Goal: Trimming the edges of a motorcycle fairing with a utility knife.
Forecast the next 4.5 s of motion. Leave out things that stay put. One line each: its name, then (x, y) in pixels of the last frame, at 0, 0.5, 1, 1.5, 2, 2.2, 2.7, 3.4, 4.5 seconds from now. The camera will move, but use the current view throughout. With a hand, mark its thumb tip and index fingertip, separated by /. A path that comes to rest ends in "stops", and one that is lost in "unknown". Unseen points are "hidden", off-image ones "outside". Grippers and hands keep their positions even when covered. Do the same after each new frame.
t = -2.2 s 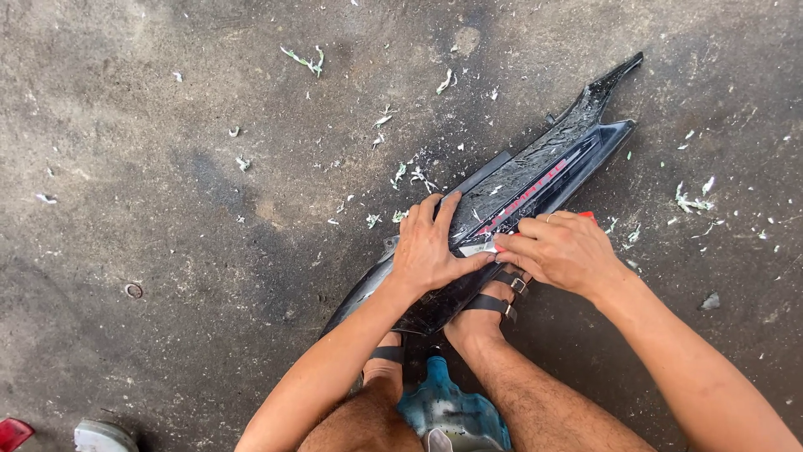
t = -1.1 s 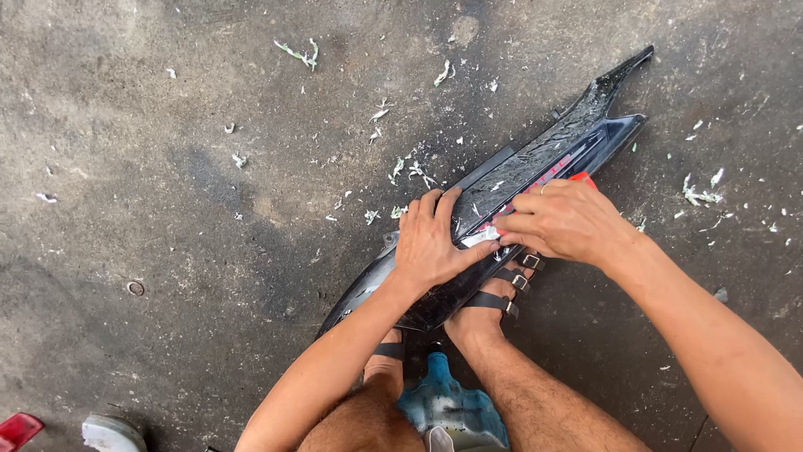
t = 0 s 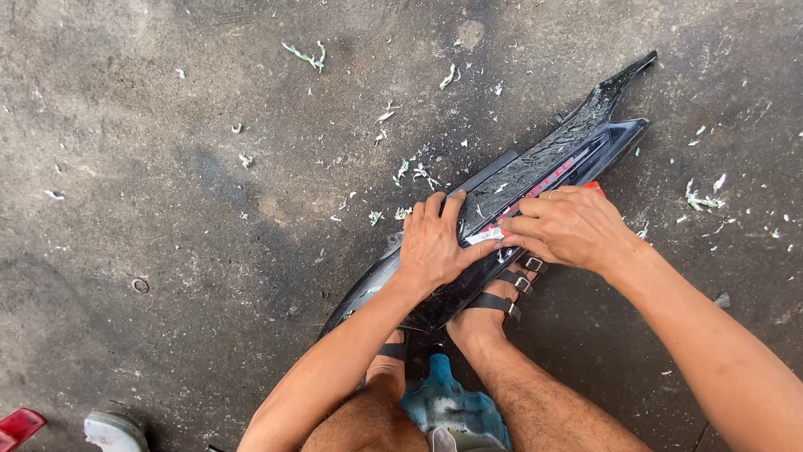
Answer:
black motorcycle fairing with red decal: (494, 216) (493, 215) (492, 215) (491, 213) (493, 214) (492, 213) (494, 213) (491, 210) (475, 191)
red utility knife: (531, 216) (527, 216) (528, 216) (527, 218) (525, 213) (524, 211) (527, 217) (526, 215) (583, 221)
left hand: (500, 243)/(461, 193) (498, 248)/(461, 192) (498, 244)/(460, 193) (496, 248)/(460, 192) (495, 243)/(459, 192) (494, 242)/(458, 192) (496, 247)/(458, 190) (494, 243)/(457, 186) (466, 265)/(481, 227)
right hand: (504, 240)/(526, 229) (502, 243)/(523, 231) (504, 241)/(528, 229) (502, 245)/(525, 230) (499, 241)/(522, 228) (500, 242)/(523, 227) (500, 243)/(524, 231) (498, 239)/(523, 229) (584, 223)/(595, 211)

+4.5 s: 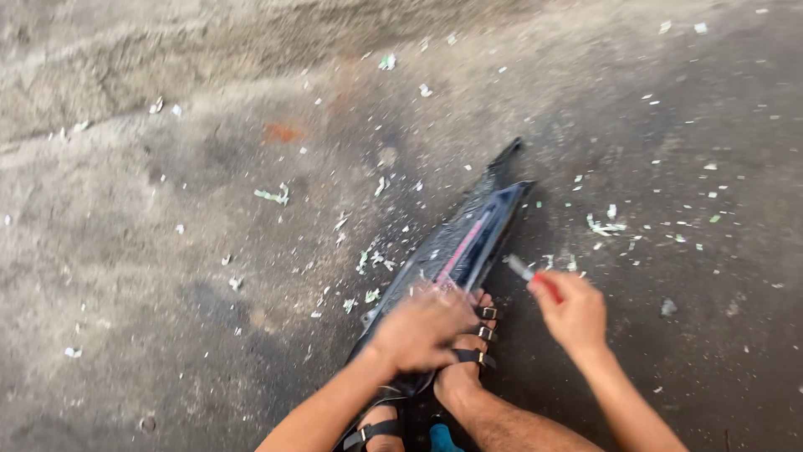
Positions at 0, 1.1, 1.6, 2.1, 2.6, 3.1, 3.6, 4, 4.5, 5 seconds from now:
black motorcycle fairing with red decal: (442, 274) (373, 268) (571, 359) (529, 323) (426, 314) (417, 297) (417, 290) (421, 296) (422, 291) (421, 286)
red utility knife: (540, 282) (701, 368) (620, 358) (562, 351) (518, 345) (478, 333) (462, 327) (506, 301) (503, 310) (499, 311)
left hand: (447, 338)/(454, 303) (360, 318)/(330, 315) outside/(431, 369) (497, 380)/(446, 357) (406, 353)/(377, 343) (429, 340)/(389, 255) (431, 340)/(391, 251) (426, 339)/(418, 269) (424, 312)/(420, 307) (417, 298)/(410, 294)
right hand: (540, 284)/(547, 272) (724, 432)/(652, 343) outside/(776, 222) unknown

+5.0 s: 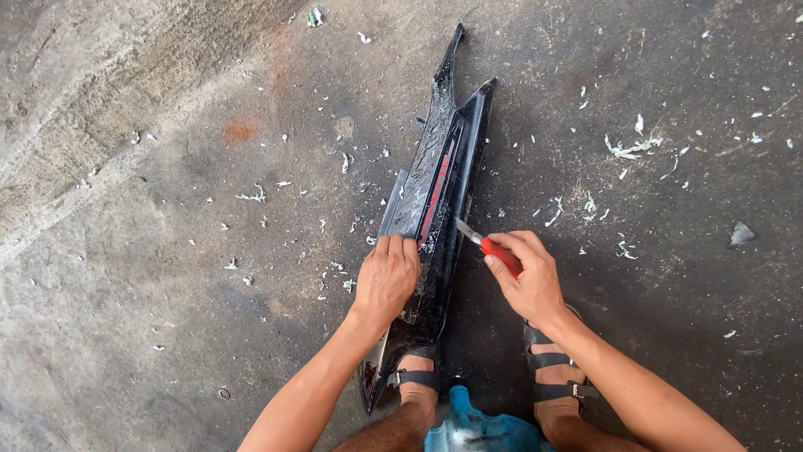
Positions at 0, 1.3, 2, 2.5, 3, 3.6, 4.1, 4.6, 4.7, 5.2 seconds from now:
black motorcycle fairing with red decal: (424, 239) (418, 241) (418, 241) (416, 248) (433, 256) (503, 385) (481, 373) (520, 406) (521, 420) (528, 446)
red utility knife: (494, 250) (481, 258) (482, 261) (453, 295) (566, 236) outside (573, 427) (551, 444) outside outside
left hand: (409, 252)/(405, 249) (408, 241)/(385, 239) (368, 215)/(366, 208) (382, 232)/(385, 252) (407, 248)/(390, 249) (439, 376)/(439, 366) (443, 415)/(402, 353) outside/(461, 400) outside/(468, 392) (515, 439)/(479, 366)
right hand: (488, 257)/(489, 238) (473, 264)/(475, 244) (475, 266)/(478, 244) (454, 302)/(446, 282) (552, 253)/(559, 228) (771, 449)/outside outside/(575, 397) outside/(553, 427) outside/(544, 434) outside

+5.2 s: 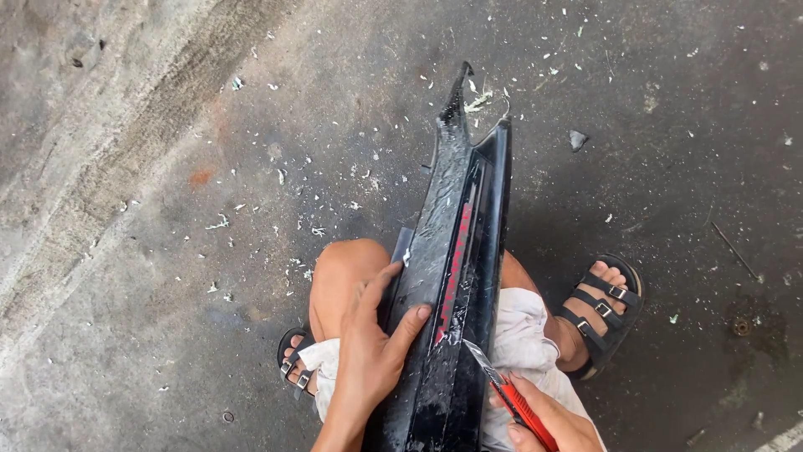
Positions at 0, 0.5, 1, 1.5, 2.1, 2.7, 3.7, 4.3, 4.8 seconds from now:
black motorcycle fairing with red decal: (442, 320) (444, 330) (448, 325) (451, 322) (455, 309) (450, 327) (461, 321) (464, 325) (468, 324)
red utility knife: (514, 399) (492, 409) (493, 392) (497, 377) (505, 331) (501, 382) (506, 354) (504, 394) (509, 373)
left hand: (427, 310)/(399, 269) (420, 372)/(395, 312) (479, 408)/(430, 289) (485, 387)/(435, 291) (485, 335)/(422, 282) (478, 391)/(416, 298) (483, 353)/(425, 311) (480, 395)/(430, 313) (488, 377)/(434, 308)
right hand: (511, 435)/(512, 382) (499, 425)/(497, 410) (506, 419)/(485, 394) (504, 401)/(486, 373) (516, 356)/(496, 325) (510, 409)/(486, 380) (514, 370)/(494, 344) (511, 408)/(492, 386) (513, 394)/(501, 370)

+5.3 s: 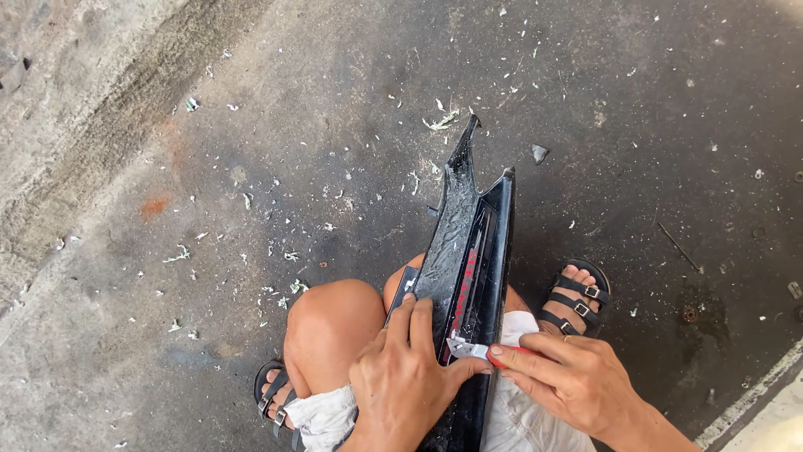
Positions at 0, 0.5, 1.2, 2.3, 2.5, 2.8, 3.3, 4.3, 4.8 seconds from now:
black motorcycle fairing with red decal: (459, 326) (461, 326) (463, 329) (440, 372) (415, 352) (447, 393) (463, 373) (455, 363) (458, 367)
red utility knife: (504, 355) (508, 330) (504, 369) (502, 359) (514, 341) (523, 360) (510, 365) (503, 355) (503, 350)
left hand: (488, 361)/(421, 306) (492, 335)/(419, 268) (479, 380)/(440, 254) (468, 384)/(410, 266) (448, 330)/(397, 229) (494, 386)/(437, 269) (503, 383)/(452, 275) (494, 368)/(448, 277) (497, 363)/(448, 282)
right hand: (512, 374)/(497, 351) (518, 351)/(502, 325) (504, 390)/(496, 365) (512, 381)/(499, 350) (526, 360)/(514, 329) (533, 378)/(521, 349) (515, 382)/(505, 361) (510, 371)/(502, 350) (508, 365)/(501, 343)

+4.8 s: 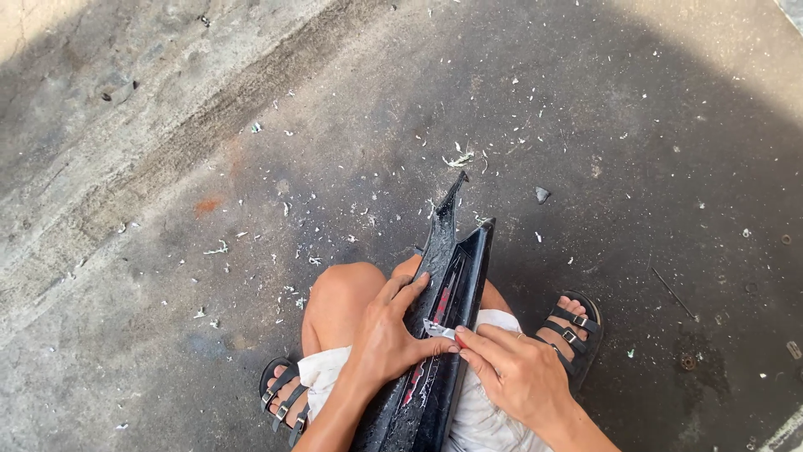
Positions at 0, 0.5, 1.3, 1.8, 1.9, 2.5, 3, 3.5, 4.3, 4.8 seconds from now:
red utility knife: (464, 339) (456, 359) (458, 350) (466, 327) (461, 349) (464, 338) (464, 348) (463, 349) (466, 328) (476, 303)
left hand: (457, 349)/(426, 277) (446, 373)/(425, 278) (450, 361)/(425, 271) (457, 339)/(421, 269) (449, 352)/(425, 268) (452, 346)/(421, 268) (452, 351)/(424, 271) (453, 354)/(423, 273) (458, 334)/(416, 271) (462, 314)/(417, 266)
right hand: (467, 353)/(463, 333) (460, 373)/(455, 357) (461, 362)/(458, 345) (467, 344)/(465, 325) (463, 356)/(461, 339) (467, 348)/(465, 332) (465, 357)/(463, 340) (465, 358)/(463, 340) (468, 341)/(465, 325) (477, 312)/(470, 296)

